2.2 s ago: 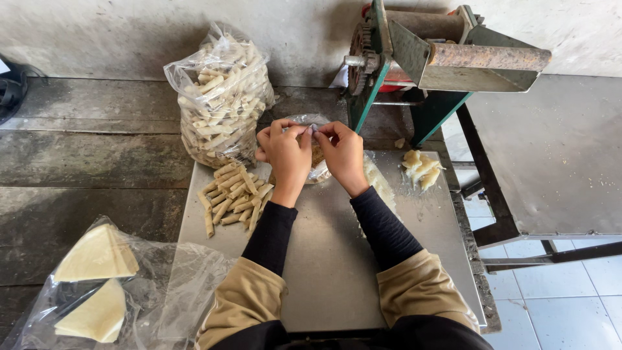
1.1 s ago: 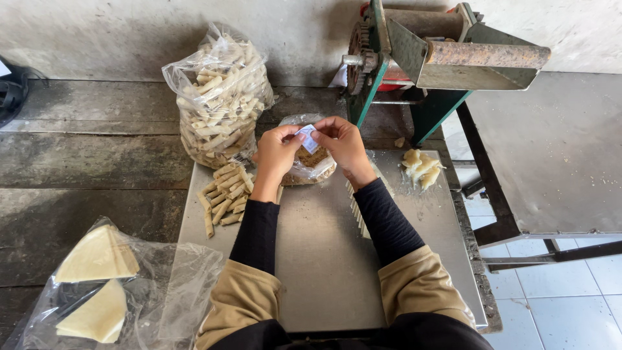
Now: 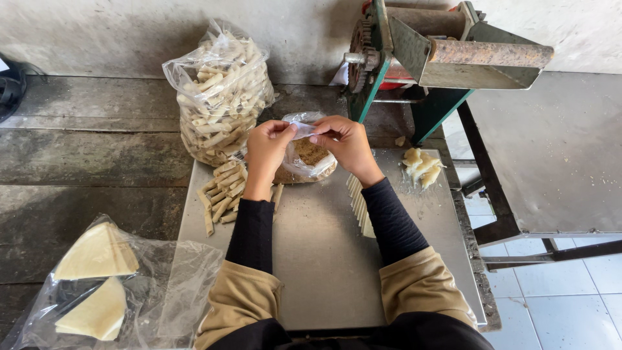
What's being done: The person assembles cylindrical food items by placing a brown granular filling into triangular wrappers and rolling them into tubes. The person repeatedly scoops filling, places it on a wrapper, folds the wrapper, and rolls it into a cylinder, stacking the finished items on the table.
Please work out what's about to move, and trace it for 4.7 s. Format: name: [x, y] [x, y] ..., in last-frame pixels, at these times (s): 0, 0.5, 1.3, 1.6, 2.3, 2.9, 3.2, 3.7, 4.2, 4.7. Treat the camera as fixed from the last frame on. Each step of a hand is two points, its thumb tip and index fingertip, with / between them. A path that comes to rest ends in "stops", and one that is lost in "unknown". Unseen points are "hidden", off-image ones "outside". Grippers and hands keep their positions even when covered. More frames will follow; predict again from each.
small white folded paper scoop: [303, 129] [305, 140] [312, 137] [312, 136] [307, 147] [307, 144] stops
thin pale triangular wrapper: hidden hidden hidden hidden hidden [375, 219] [375, 219] [374, 216] [381, 197] [335, 220]
left hand: [294, 127]/[291, 128] [299, 132]/[296, 134] [308, 135]/[308, 133] [312, 131]/[311, 129] [296, 129]/[284, 113] [287, 86]/[291, 96] [305, 71]/[332, 74] [338, 217]/[351, 214] [353, 213]/[357, 204] [324, 199]/[327, 215]
right hand: [312, 140]/[312, 132] [314, 143]/[313, 138] [319, 134]/[317, 128] [320, 129]/[317, 125] [321, 140]/[316, 138] [303, 107]/[314, 69] [335, 72]/[307, 60] [371, 229]/[371, 213] [385, 177]/[383, 173] [330, 189]/[334, 190]

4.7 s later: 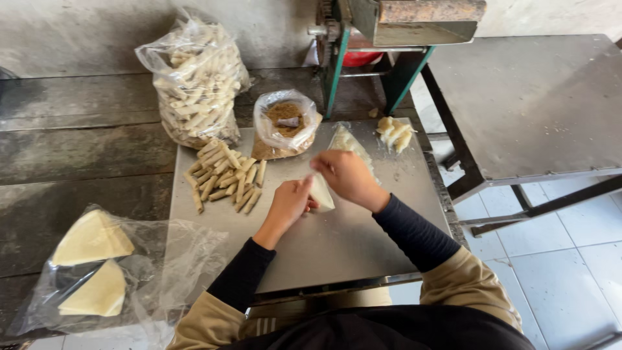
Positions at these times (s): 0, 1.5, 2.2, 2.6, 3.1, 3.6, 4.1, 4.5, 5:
small white folded paper scoop: [288, 122] hidden hidden hidden hidden [293, 130] [295, 122] [320, 150] [324, 200]
left hand: [311, 178]/[315, 194] [312, 198]/[308, 196] [312, 200]/[309, 196] [312, 199]/[309, 195] [313, 200]/[310, 195] [312, 199]/[309, 196] [307, 200]/[303, 195] [305, 202]/[302, 193] [310, 206]/[307, 195]
right hand: [315, 165]/[319, 167] [293, 112]/[294, 113] [296, 116]/[296, 114] [294, 112]/[296, 112] [303, 119]/[300, 115] [296, 125]/[291, 123] [302, 118]/[298, 118] [329, 147]/[324, 146] [339, 197]/[332, 193]

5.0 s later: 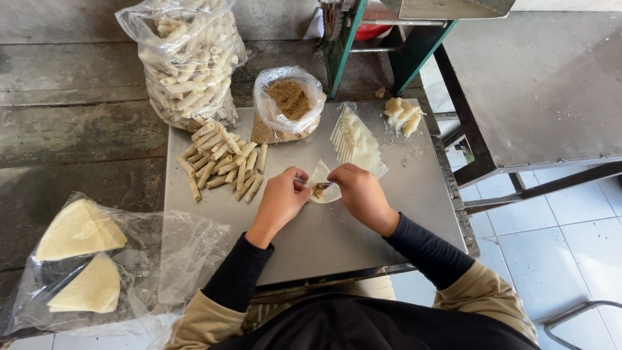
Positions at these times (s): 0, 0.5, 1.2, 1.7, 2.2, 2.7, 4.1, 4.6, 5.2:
small white folded paper scoop: [325, 185] [334, 188] [277, 95] stops
left hand: [309, 191]/[305, 179] [311, 190]/[306, 179] [320, 189]/[317, 185] [320, 197]/[318, 191] [318, 199]/[316, 196] [315, 186]/[314, 183] [313, 178]/[308, 179] [312, 173]/[311, 174] [309, 172]/[310, 173]
right hand: [340, 182]/[332, 178] [347, 191]/[338, 184] [335, 171]/[338, 159] [338, 193]/[341, 190] [329, 199]/[327, 187] [323, 185]/[322, 184] [322, 179]/[329, 176] [322, 173]/[322, 170] [321, 172]/[321, 168]

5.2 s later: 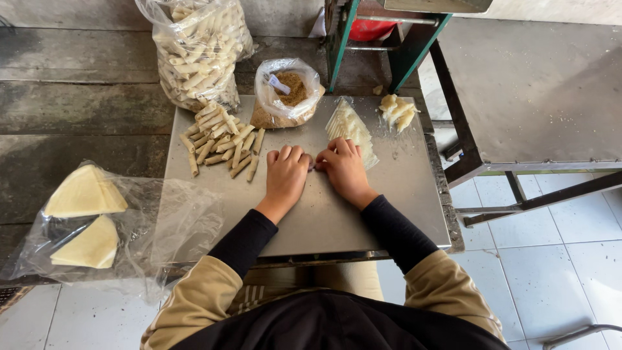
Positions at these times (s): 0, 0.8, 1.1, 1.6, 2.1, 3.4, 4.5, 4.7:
small white folded paper scoop: [279, 85] [279, 85] [279, 85] [279, 85] [279, 85] [293, 80] [300, 79] [300, 76]
thin pale triangular wrapper: [314, 165] [312, 157] [309, 155] [212, 151] stops
thin pale triangular wrapper: [364, 153] [364, 153] [353, 156] [357, 151] [372, 129] [324, 171] [313, 168] [313, 168]
left hand: [307, 164]/[308, 165] [304, 132]/[300, 131] [313, 156]/[304, 153] [218, 145]/[201, 144] [335, 171]/[344, 162] [323, 167]/[316, 159] [299, 86]/[287, 77] [296, 81]/[295, 78]
right hand: [318, 165]/[319, 160] [317, 131]/[323, 131] [343, 172]/[347, 159] [346, 169]/[351, 166] [384, 116]/[380, 115] [304, 78]/[301, 80] [311, 77]/[308, 71] [315, 77]/[311, 73]

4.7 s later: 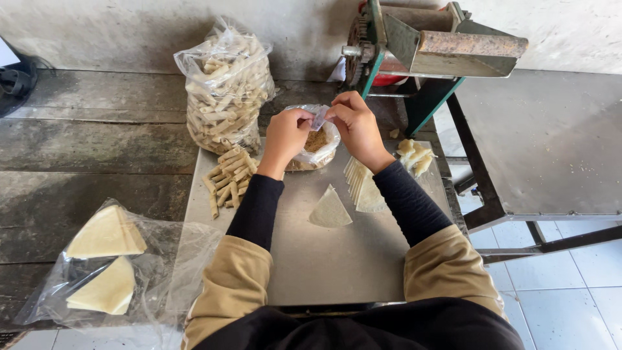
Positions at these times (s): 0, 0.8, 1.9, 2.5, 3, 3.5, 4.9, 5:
small white folded paper scoop: [319, 119] [316, 118] [312, 125] [316, 125] [319, 135] [310, 143] [336, 216] [341, 216]
left hand: [313, 121]/[312, 117] [312, 119]/[309, 117] [304, 124]/[310, 127] [322, 209]/[312, 198] [327, 216]/[317, 205] [326, 220]/[315, 211] [319, 217]/[317, 206] [319, 217]/[318, 205]
right hand: [332, 119]/[329, 115] [316, 132]/[320, 117] [318, 129]/[323, 126] [322, 120]/[316, 122] [324, 127]/[323, 128] [315, 144]/[312, 140] [351, 214]/[342, 217] [356, 213]/[347, 216]

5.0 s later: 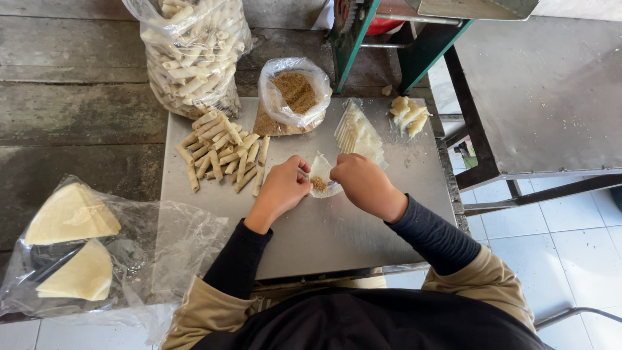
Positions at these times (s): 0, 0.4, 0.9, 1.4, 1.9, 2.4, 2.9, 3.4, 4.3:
small white folded paper scoop: [330, 182] [329, 180] [331, 163] [295, 97] stops
left hand: [308, 184]/[306, 172] [308, 183]/[306, 171] [309, 181]/[305, 169] [314, 173]/[312, 165] [320, 183]/[315, 178] [318, 196]/[318, 183] [321, 191]/[319, 186] [318, 189]/[317, 189] [316, 184]/[315, 184]
right hand: [346, 178]/[337, 182] [342, 176]/[336, 177] [336, 158]/[331, 158] [332, 156]/[337, 145] [338, 187]/[345, 181] [334, 188]/[341, 175] [335, 183]/[340, 179] [344, 184]/[348, 182] [325, 189]/[324, 177]

